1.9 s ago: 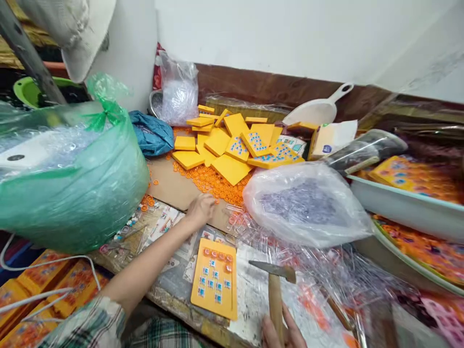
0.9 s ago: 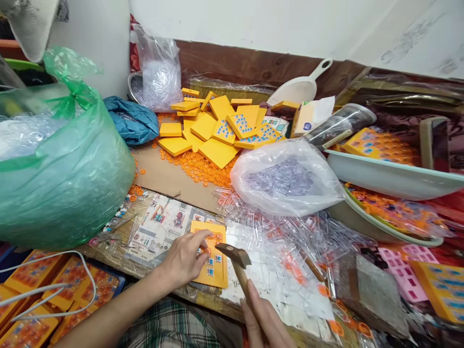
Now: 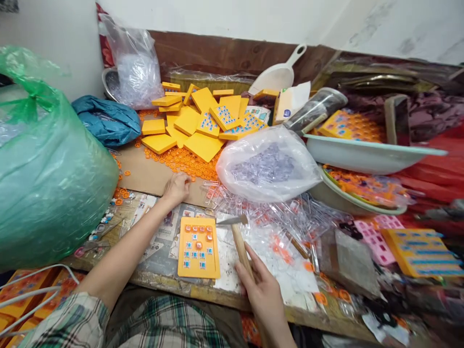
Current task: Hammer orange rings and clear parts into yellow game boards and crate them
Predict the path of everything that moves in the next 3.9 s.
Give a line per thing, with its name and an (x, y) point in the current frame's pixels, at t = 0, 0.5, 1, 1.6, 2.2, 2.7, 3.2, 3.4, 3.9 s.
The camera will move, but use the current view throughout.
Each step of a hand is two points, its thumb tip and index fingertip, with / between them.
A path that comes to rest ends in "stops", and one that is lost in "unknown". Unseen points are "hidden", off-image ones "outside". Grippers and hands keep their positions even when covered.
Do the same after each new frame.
wooden-handled hammer: (240, 246) (246, 254) (233, 235) (237, 234) (237, 231) (238, 228) (242, 243) (236, 251) (212, 262)
left hand: (186, 182)/(192, 181) (182, 239)/(179, 219) (146, 235)/(143, 220) (137, 228)/(137, 218) (150, 223)/(152, 210) (188, 184)/(194, 183) (166, 222)/(170, 210) (171, 238)/(174, 223) (184, 243)/(189, 223)
right hand: (235, 258)/(241, 240) (262, 270)/(255, 251) (242, 266)/(238, 250) (236, 257)/(236, 245) unknown

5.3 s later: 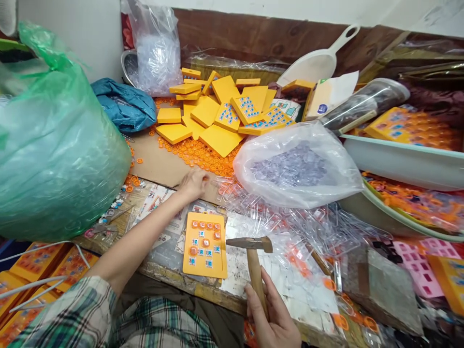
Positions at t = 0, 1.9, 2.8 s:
wooden-handled hammer: hidden (250, 285) (258, 278)
left hand: (210, 181)/(211, 177) (206, 257)/(221, 241) (201, 226)/(206, 209)

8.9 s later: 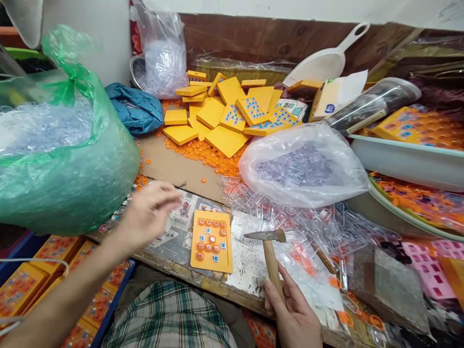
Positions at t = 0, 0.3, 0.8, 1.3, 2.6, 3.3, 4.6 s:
wooden-handled hammer: (272, 264) (260, 269) (236, 262) (226, 259) (252, 257) (256, 250) (259, 267)
left hand: (175, 199)/(182, 198) (186, 231)/(192, 226) (191, 237)/(198, 219) (195, 237)/(203, 215) (201, 183)/(206, 184) (201, 174)/(203, 168) (207, 272)/(201, 225)
right hand: (265, 276)/(274, 260) (254, 285)/(264, 268) (240, 288)/(245, 264) (243, 286)/(233, 262) (247, 264)/(255, 249) (249, 261)/(257, 247) (276, 169)/(282, 173)

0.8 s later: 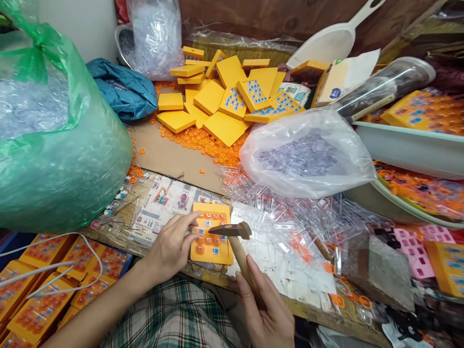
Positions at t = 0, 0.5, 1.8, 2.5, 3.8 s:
wooden-handled hammer: (241, 258) (230, 256) (256, 251) (260, 243) (264, 261)
left hand: (191, 231)/(198, 212) (196, 231)/(204, 208) (201, 174)/(206, 175) (200, 164)/(203, 159) (209, 265)/(202, 218)
right hand: (242, 280)/(249, 259) (245, 279)/(237, 257) (250, 257)/(256, 240) (251, 253)/(258, 238) (280, 158)/(286, 162)

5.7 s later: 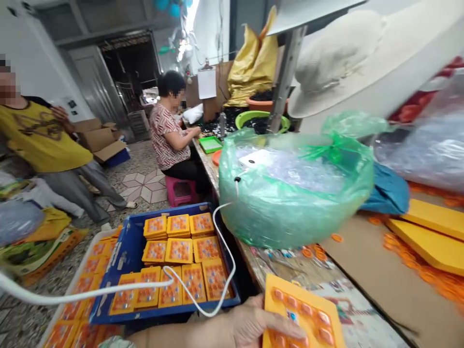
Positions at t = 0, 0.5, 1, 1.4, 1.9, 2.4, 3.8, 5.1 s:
yellow game board with orange rings: (301, 319) (307, 339) outside outside outside outside outside outside

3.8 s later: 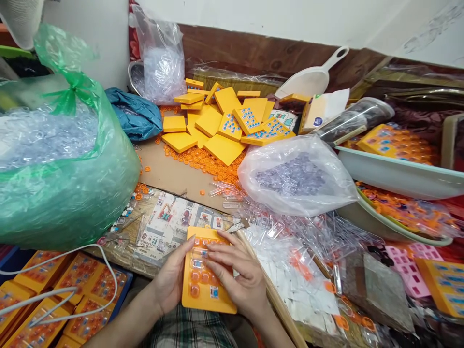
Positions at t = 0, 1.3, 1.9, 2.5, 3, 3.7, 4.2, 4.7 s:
yellow game board with orange rings: (209, 270) (205, 271) (195, 264) (185, 255) (196, 254) (204, 253) (200, 252) (155, 228)
clear plastic strip: hidden hidden hidden (217, 185) (204, 270) (208, 275) (201, 271) hidden
left hand: (196, 238)/(212, 238) (198, 245)/(204, 237) (198, 251)/(195, 239) (177, 239)/(184, 231) (190, 246)/(194, 230) (212, 273)/(201, 242) (211, 273)/(194, 241) (158, 224)/(150, 205)
right hand: (211, 261)/(206, 255) (213, 262)/(208, 255) (201, 247)/(214, 216) (225, 192)/(222, 186) (212, 278)/(210, 271) (221, 283)/(227, 255) (210, 269)/(213, 245) (160, 243)/(171, 220)

